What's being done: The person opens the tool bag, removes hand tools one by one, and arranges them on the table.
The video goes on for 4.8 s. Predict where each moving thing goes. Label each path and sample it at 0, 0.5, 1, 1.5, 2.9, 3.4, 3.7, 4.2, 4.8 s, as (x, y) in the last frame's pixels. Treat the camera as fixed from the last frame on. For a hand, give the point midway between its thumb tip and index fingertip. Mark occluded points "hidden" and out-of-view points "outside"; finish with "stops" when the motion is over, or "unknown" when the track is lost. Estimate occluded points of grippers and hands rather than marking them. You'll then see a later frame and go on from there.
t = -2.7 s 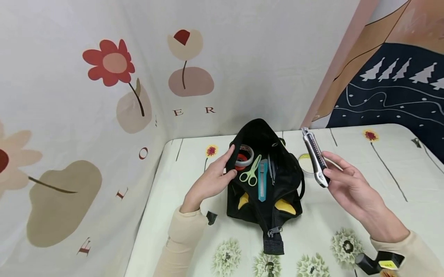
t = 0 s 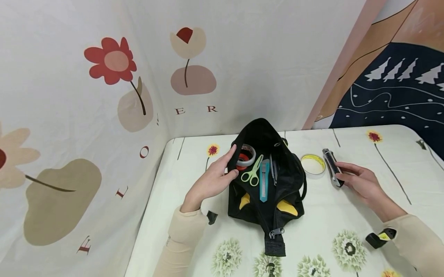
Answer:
right hand: (327, 169) (330, 171) (332, 174) (333, 174) (332, 153) (306, 154) (291, 152) (264, 151) (253, 153)

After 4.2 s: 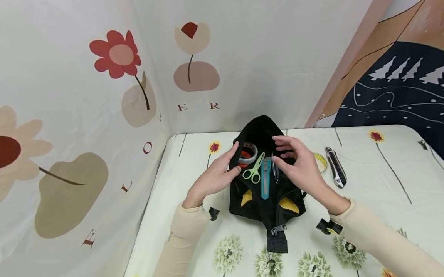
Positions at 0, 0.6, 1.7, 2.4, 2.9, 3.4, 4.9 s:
teal utility knife: (266, 177) (266, 177) (266, 177) (264, 180) (260, 179) (262, 177) (264, 166)
right hand: (268, 149) (256, 151) (255, 163) (252, 167) (248, 170) (249, 169) (256, 163)

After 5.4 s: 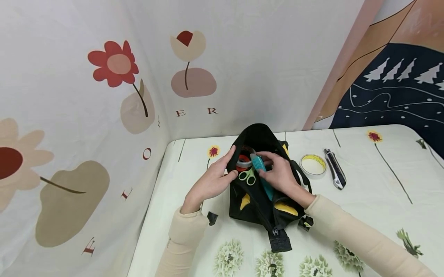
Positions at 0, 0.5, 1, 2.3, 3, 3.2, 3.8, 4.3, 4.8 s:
teal utility knife: (262, 174) (262, 173) (268, 160) (325, 149) (348, 154) (351, 156) (353, 163) (350, 168) (348, 169)
right hand: (253, 162) (254, 158) (262, 143) (321, 130) (345, 135) (348, 137) (350, 145) (346, 151) (342, 154)

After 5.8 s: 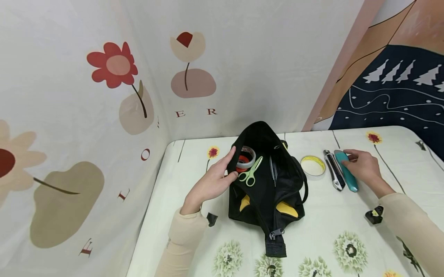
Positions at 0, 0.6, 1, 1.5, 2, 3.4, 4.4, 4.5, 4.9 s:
right hand: (341, 157) (344, 155) (343, 148) (324, 143) (307, 143) (248, 139) (244, 158) (244, 159) (244, 163)

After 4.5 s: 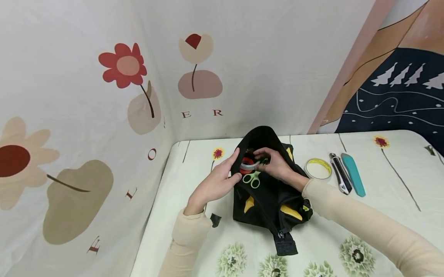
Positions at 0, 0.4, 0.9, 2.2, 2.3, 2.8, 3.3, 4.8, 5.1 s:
white tape roll: (250, 161) (251, 162) (253, 166) (253, 166) (253, 165) (254, 164) (254, 165) (270, 159) (284, 155)
right hand: (249, 161) (249, 165) (251, 168) (245, 165) (245, 165) (247, 164) (247, 166) (263, 159) (277, 155)

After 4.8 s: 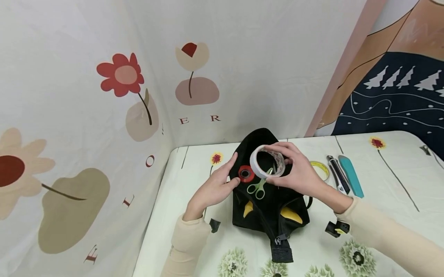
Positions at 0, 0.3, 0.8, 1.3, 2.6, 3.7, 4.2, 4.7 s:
white tape roll: (267, 162) (281, 158) (302, 155) (333, 153) (374, 161) (372, 171) stops
right hand: (260, 163) (274, 158) (297, 155) (326, 153) (366, 159) (371, 169) (369, 170) (374, 170)

